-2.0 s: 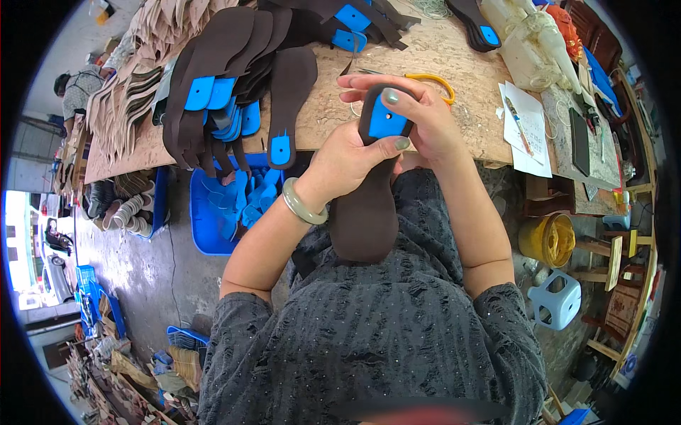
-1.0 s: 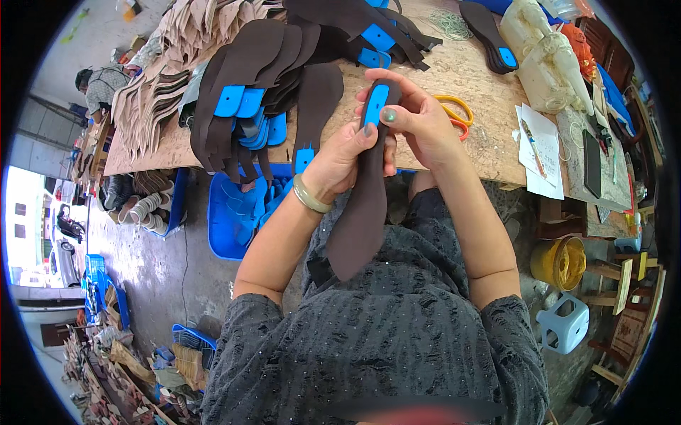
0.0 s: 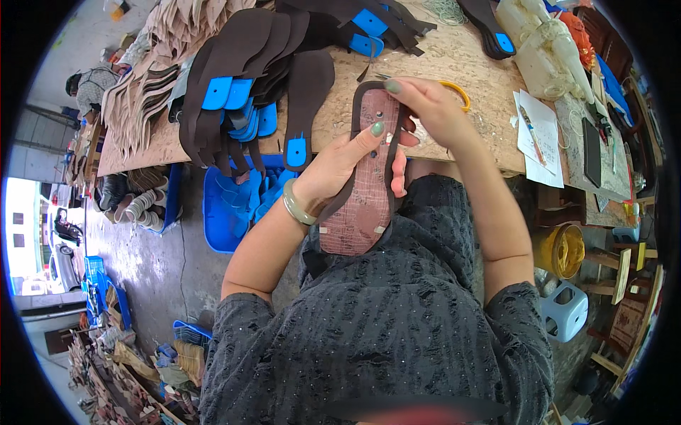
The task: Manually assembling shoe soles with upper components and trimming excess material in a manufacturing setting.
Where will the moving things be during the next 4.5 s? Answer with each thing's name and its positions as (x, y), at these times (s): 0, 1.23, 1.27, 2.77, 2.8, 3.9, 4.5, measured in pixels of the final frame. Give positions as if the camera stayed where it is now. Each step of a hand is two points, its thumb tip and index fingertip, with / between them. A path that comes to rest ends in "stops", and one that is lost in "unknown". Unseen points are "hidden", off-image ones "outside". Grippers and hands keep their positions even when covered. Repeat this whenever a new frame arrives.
brown wrapped shoe sole with blue heel: (369, 172) (398, 130) (399, 132) (352, 112) (354, 110) (433, 60) (483, 7)
left hand: (379, 124)/(411, 145) (372, 147)/(369, 123) (370, 146)/(366, 123) (356, 126)/(370, 117) (354, 125)/(368, 116) (404, 78)/(361, 14) (353, 101)/(352, 94)
right hand: (386, 90)/(378, 106) (415, 65)/(384, 69) (418, 64)/(387, 67) (376, 70)/(343, 85) (377, 69)/(344, 84) (461, 131)/(471, 91) (491, 29)/(502, 16)

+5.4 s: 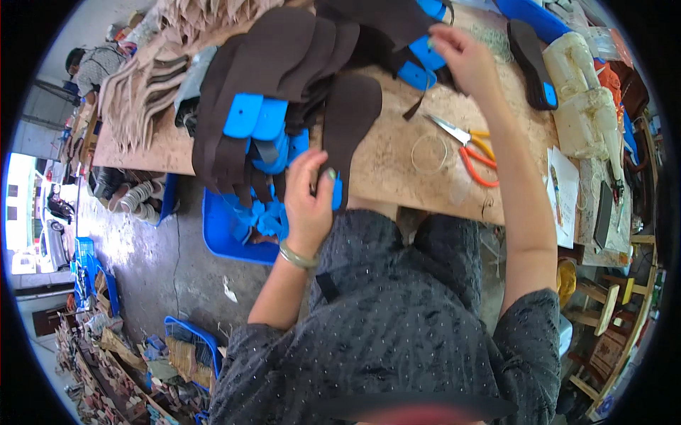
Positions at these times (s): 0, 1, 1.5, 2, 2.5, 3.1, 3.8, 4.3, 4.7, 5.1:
brown shoe sole with blue heel and edge strips: (392, 21) (392, 21) (400, 12) (404, 74) (393, 106) (382, 117) (420, 120) (382, 117) (284, 102) (351, 108)
left hand: (328, 175)/(323, 157) (333, 160)/(325, 138) (386, 169)/(378, 144) (375, 116)/(360, 79) (388, 152)/(393, 132) (418, 152)/(420, 124) (411, 184)/(410, 139) (422, 189)/(422, 153) (340, 130)/(364, 102) (397, 138)/(411, 116)
right hand: (433, 42)/(432, 31) (424, 53)/(433, 38) (406, 3)/outside (430, 55)/(421, 34) (430, 120)/(416, 102) (457, 153)/(457, 145) (439, 156)/(435, 145) (410, 146)/(406, 143) (392, 135)/(368, 129) (485, 171)/(468, 131)

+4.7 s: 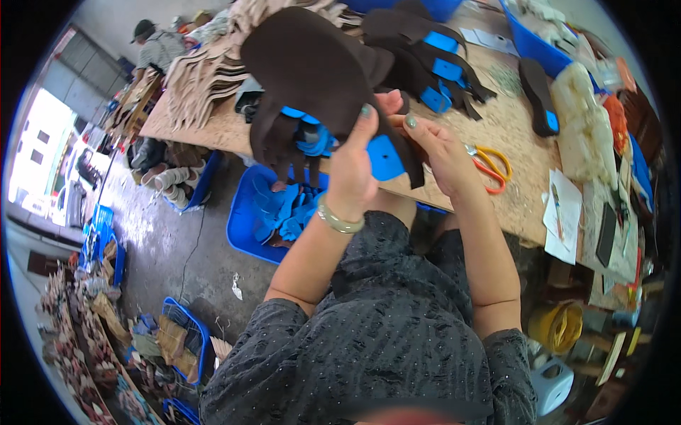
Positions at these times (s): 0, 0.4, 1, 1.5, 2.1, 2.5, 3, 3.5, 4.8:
brown shoe sole with blue heel and edge strips: (335, 93) (384, 102) (388, 112) (381, 119) (409, 100) (415, 115) (394, 203) (417, 217) (440, 206)
left hand: (369, 109)/(388, 98) (406, 119)/(419, 111) (427, 133)/(431, 116) (422, 140)/(427, 122) (398, 125)/(411, 115) (416, 181)/(417, 169) (439, 204)/(427, 199) (457, 210)/(454, 200) (448, 164)/(454, 157)
right hand: (405, 122)/(390, 121) (471, 150)/(460, 124) (455, 178)/(455, 163) (440, 185)/(438, 173) (457, 163)/(455, 156) (475, 158)/(473, 154) (457, 171)/(450, 166) (497, 160)/(495, 146) (461, 175)/(457, 165)

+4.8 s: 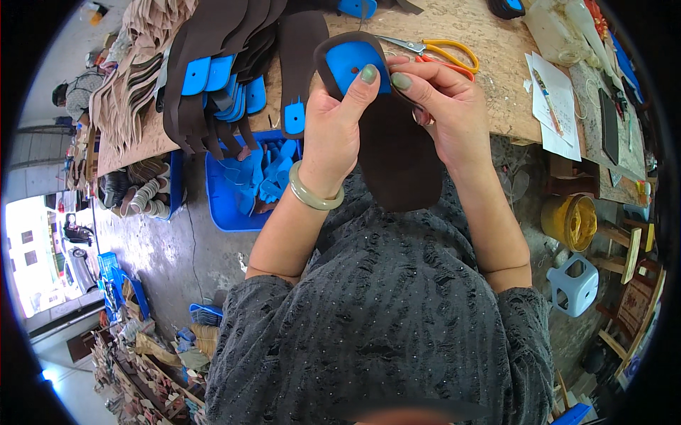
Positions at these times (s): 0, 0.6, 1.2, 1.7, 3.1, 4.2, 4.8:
brown shoe sole with blue heel and edge strips: (383, 127) (373, 128) (371, 165) (377, 179) (382, 177) (385, 173) (378, 181)
left hand: (373, 70)/(383, 57) (359, 69)/(360, 60) (363, 106)/(360, 96) (374, 126)/(379, 119) (383, 123)/(385, 116) (380, 128)/(388, 117) (377, 176)/(383, 151)
right hand: (401, 78)/(393, 67) (405, 85)/(400, 77) (396, 135)/(387, 124) (390, 140)/(388, 146) (381, 150)/(380, 138) (381, 160)/(375, 151) (387, 164)/(381, 153)

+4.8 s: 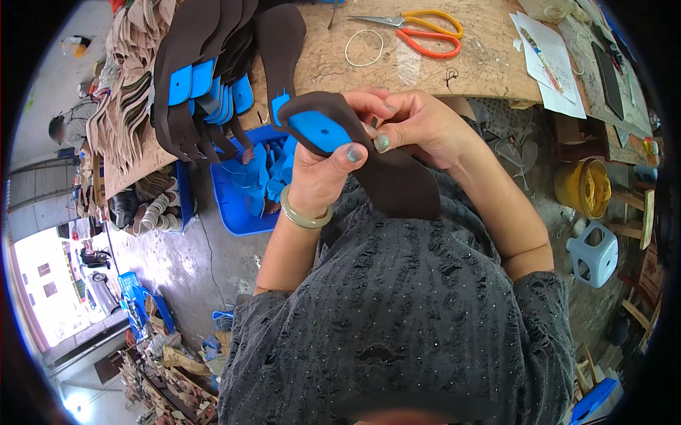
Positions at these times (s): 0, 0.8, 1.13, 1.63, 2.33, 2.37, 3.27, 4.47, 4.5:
brown shoe sole with blue heel and edge strips: (367, 157) (359, 135) (364, 159) (362, 177) (376, 131) (376, 130) (384, 130) (401, 132) (402, 133)
left hand: (362, 150)/(368, 125) (346, 118)/(354, 103) (343, 142)/(353, 116) (350, 182)/(364, 151) (359, 69)/(372, 71) (356, 67)/(373, 70) (412, 109)/(414, 122) (429, 110)/(428, 112) (430, 112)/(429, 113)
right hand: (375, 139)/(368, 128) (391, 149)/(390, 121) (385, 159)/(388, 145) (386, 194)/(373, 184) (379, 118)/(378, 110) (379, 115)/(378, 109) (399, 26)/(393, 20) (402, 41)/(376, 27) (398, 40)/(373, 30)

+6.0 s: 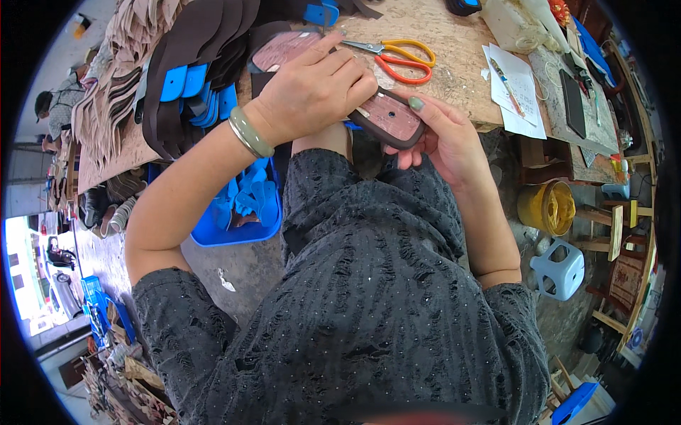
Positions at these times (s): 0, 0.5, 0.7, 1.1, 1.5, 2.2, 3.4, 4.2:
brown shoe sole with blue heel and edge strips: (335, 85) (337, 73) (342, 79) (357, 83) (354, 94) (365, 106) (369, 94) (366, 80)
left hand: (359, 87)/(360, 80) (328, 72)/(364, 66) (330, 65)/(363, 65) (354, 79)/(379, 84) (343, 68)/(346, 50) (317, 34)/(332, 38) (324, 76)/(365, 82) (317, 59)/(351, 58)
right hand: (422, 97)/(386, 97) (396, 118)/(378, 99) (389, 99)/(364, 104) (361, 122)/(348, 107) (358, 134)/(350, 126) (381, 156)/(374, 149) (369, 135)/(349, 128) (374, 122)/(357, 117)

